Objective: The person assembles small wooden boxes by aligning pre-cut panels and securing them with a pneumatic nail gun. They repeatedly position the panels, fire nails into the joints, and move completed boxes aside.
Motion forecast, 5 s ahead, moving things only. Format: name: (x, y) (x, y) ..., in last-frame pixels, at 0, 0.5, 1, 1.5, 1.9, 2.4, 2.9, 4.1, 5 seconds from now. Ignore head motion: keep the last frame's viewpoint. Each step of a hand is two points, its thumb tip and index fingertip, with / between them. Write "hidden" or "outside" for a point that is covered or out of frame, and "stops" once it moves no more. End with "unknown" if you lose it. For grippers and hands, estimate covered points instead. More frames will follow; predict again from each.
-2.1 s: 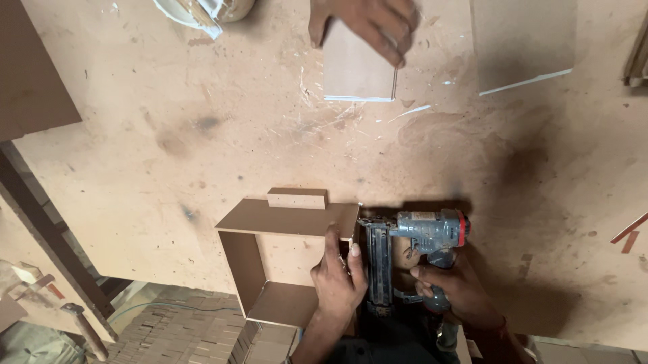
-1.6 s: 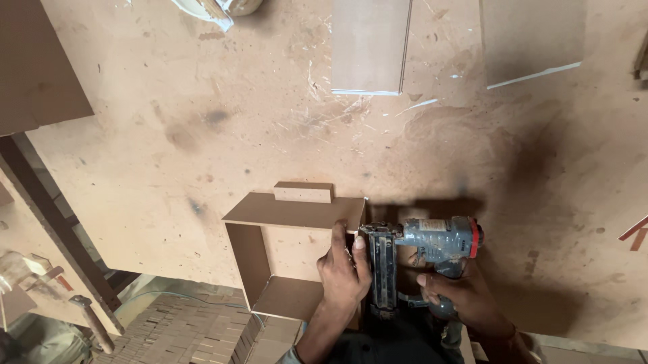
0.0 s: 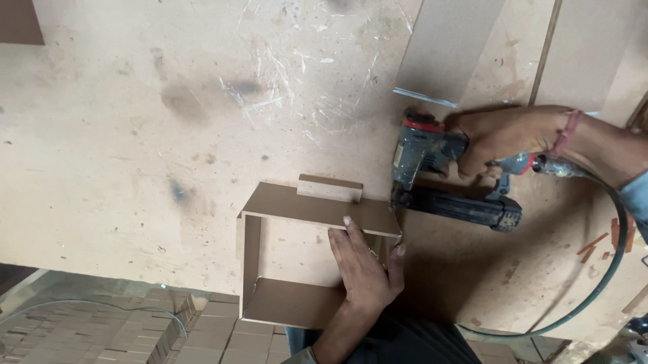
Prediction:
gray and red pneumatic nail gun: (446, 172) (457, 181) (465, 186) (477, 203) (484, 210) (334, 163) (311, 151) (326, 171) (242, 180)
four-sided wooden box frame: (316, 257) (318, 259) (316, 258) (290, 280) (292, 281) (288, 257) (309, 228) (288, 228) (262, 286)
left hand: (399, 248)/(348, 222) (402, 249)/(349, 223) (403, 252)/(349, 221) (244, 195)/(253, 179) (263, 198)/(267, 182) (263, 210)/(265, 194) (269, 211)/(273, 202) (238, 219)/(231, 197) (203, 217)/(166, 192)
right hand: (464, 177)/(454, 162) (483, 189)/(476, 183) (489, 200)/(462, 163) (482, 237)/(495, 219) (486, 235)/(504, 221) (339, 178)/(351, 172) (313, 157)/(316, 144) (339, 184)/(343, 174) (227, 234)/(265, 171)

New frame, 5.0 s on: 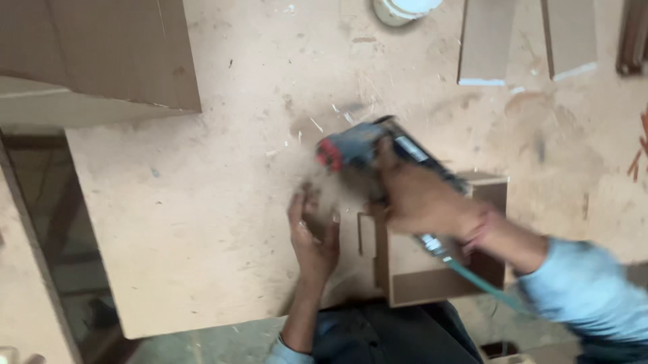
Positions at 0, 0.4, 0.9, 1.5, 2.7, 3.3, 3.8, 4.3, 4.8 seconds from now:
gray and red pneumatic nail gun: (380, 157) (341, 216) (339, 215) (340, 218) (366, 257) (456, 320) (435, 352) (387, 289) (402, 258)
four-sided wooden box frame: (443, 243) (443, 243) (443, 243) (443, 243) (443, 243) (467, 222) (482, 251) (482, 232) (482, 203)
left hand: (333, 216)/(302, 194) (314, 216)/(318, 192) (316, 212)/(324, 187) (309, 210)/(326, 187) (318, 231)/(330, 201) (359, 252)/(382, 231) (378, 260)/(408, 241) (404, 242)/(441, 252) (416, 222)/(459, 230)
right hand: (377, 210)/(395, 145) (315, 253)/(346, 214) (312, 246)/(345, 215) (310, 250)/(348, 219) (327, 294)/(384, 256) (418, 334)/(451, 332) (420, 357)/(442, 360) (380, 297)/(381, 283) (390, 270)/(391, 256)

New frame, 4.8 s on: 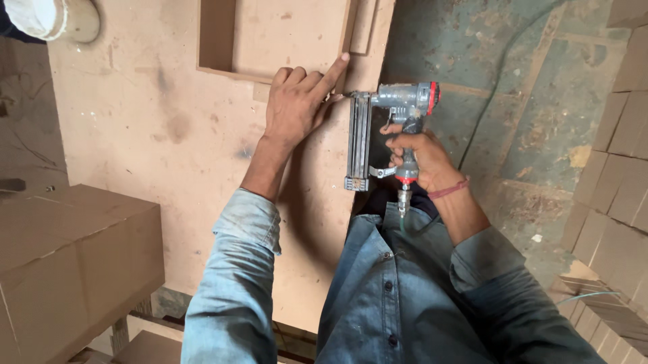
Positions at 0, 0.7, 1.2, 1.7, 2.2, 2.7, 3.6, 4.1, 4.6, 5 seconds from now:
gray and red pneumatic nail gun: (390, 123) (390, 122) (391, 123) (392, 125) (400, 126) (383, 174) (391, 177) (398, 177) (415, 191) (534, 137)
four-sided wooden box frame: (281, 28) (292, 18) (292, 18) (289, 13) (294, 19) (314, 66) (314, 66) (314, 66) (314, 66) (318, 83)
left hand: (333, 97)/(343, 52) (328, 91)/(349, 47) (331, 94)/(344, 48) (334, 91)/(345, 48) (332, 86)/(344, 54) (358, 173)/(340, 157) (356, 174)/(345, 165) (356, 173)/(344, 162) (356, 177)/(341, 152) (373, 167)/(359, 141)
right hand: (393, 144)/(384, 133) (399, 139)/(389, 128) (402, 147)/(392, 131) (398, 145)/(391, 130) (402, 145)/(393, 125) (362, 215)/(375, 168) (359, 222)/(376, 182) (363, 223)/(381, 179) (375, 234)/(403, 181) (509, 170)/(550, 116)

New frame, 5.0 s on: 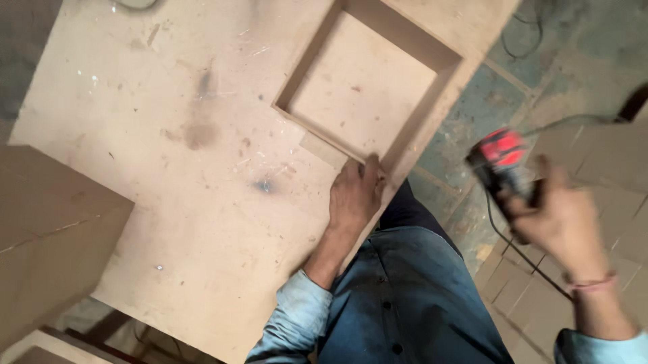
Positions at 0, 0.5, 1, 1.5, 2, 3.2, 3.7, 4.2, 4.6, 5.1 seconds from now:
gray and red pneumatic nail gun: (503, 177) outside outside stops
four-sided wooden box frame: (367, 86) (395, 70) (387, 118) (263, 265) (157, 328) (131, 319) stops
plain wooden side panel: hidden hidden hidden hidden hidden outside outside outside (342, 167) (330, 156)
plain wooden side panel: hidden hidden hidden hidden hidden hidden hidden outside (444, 30) outside
left hand: (381, 179)/(374, 152) (393, 187)/(392, 169) (386, 214)/(383, 210) (307, 317)/(253, 325) (218, 337)/(167, 357) unknown
right hand: (507, 198)/(542, 159) outside (435, 90)/(431, 80) (317, 196)/(293, 188) (207, 266)/(168, 247) outside outside outside (429, 48)/(431, 39) outside

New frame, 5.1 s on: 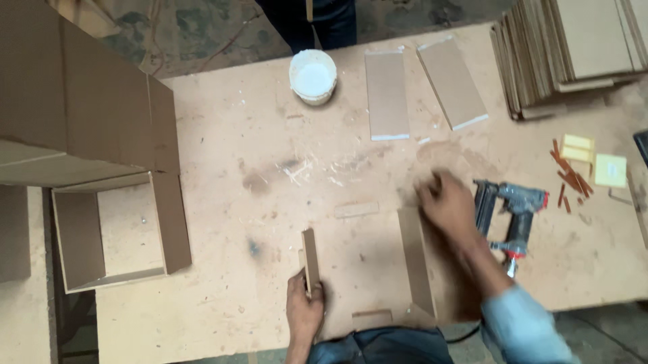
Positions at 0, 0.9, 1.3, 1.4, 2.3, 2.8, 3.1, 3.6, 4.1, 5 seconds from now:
plain wooden side panel: (311, 265) (313, 281) (315, 282) (314, 281) (318, 280) (318, 281) (319, 281) (318, 278) (318, 278) (320, 287)
plain wooden side panel: (416, 263) (416, 263) (416, 263) (416, 263) (416, 263) (412, 272) (419, 270) (419, 264) (421, 265) (401, 241)
wooden panel with glued ends: (387, 94) (380, 161) (358, 220) (358, 219) (353, 219) (359, 220) (360, 219) (357, 218) (358, 218) (345, 213)
left hand: (316, 284)/(307, 268) (322, 250)/(295, 228) (314, 262)/(301, 221) (314, 262)/(303, 222) (313, 258)/(304, 219) (312, 258)/(304, 220) (312, 256)/(305, 220) (316, 259)/(304, 220) (313, 256)/(307, 218) (282, 271)/(260, 259)
right hand: (416, 185)/(431, 176) (413, 180)/(392, 154) (376, 228)/(356, 217) (376, 230)/(355, 217) (392, 225)/(392, 205) (413, 239)/(414, 208) (413, 232)/(406, 206) (412, 228)/(405, 205) (414, 229)/(406, 206) (371, 122)/(405, 97)

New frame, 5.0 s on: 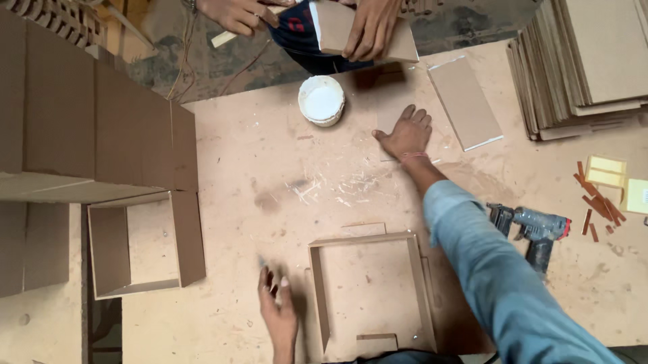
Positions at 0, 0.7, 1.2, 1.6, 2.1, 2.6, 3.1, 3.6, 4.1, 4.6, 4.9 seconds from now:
plain wooden side panel: (320, 297) (323, 266) (306, 260) (305, 259) (303, 259) (304, 262) (307, 271) stops
wooden panel with glued ends: (399, 113) outside (361, 334) (358, 320) (353, 316) (359, 312) (380, 341) (371, 334) (370, 326) (374, 331) (375, 330)
left hand: (283, 280)/(264, 266) (305, 285)/(309, 263) (298, 329)/(318, 297) (295, 327)/(307, 301) (295, 325)/(304, 301) (308, 322)/(308, 300) (372, 351)/(376, 320) (426, 324)/(420, 310) (422, 317)/(415, 306) (420, 320)/(421, 283) (417, 318)/(420, 283)
right hand: (377, 135)/(411, 111) outside (370, 331)/(378, 325) (369, 319)/(374, 320) (365, 317)/(365, 329) (360, 305)/(369, 316) (423, 329)/(424, 321) (425, 315)/(424, 312) (424, 308)/(422, 306) (426, 313)/(425, 310) (431, 314)/(425, 309)

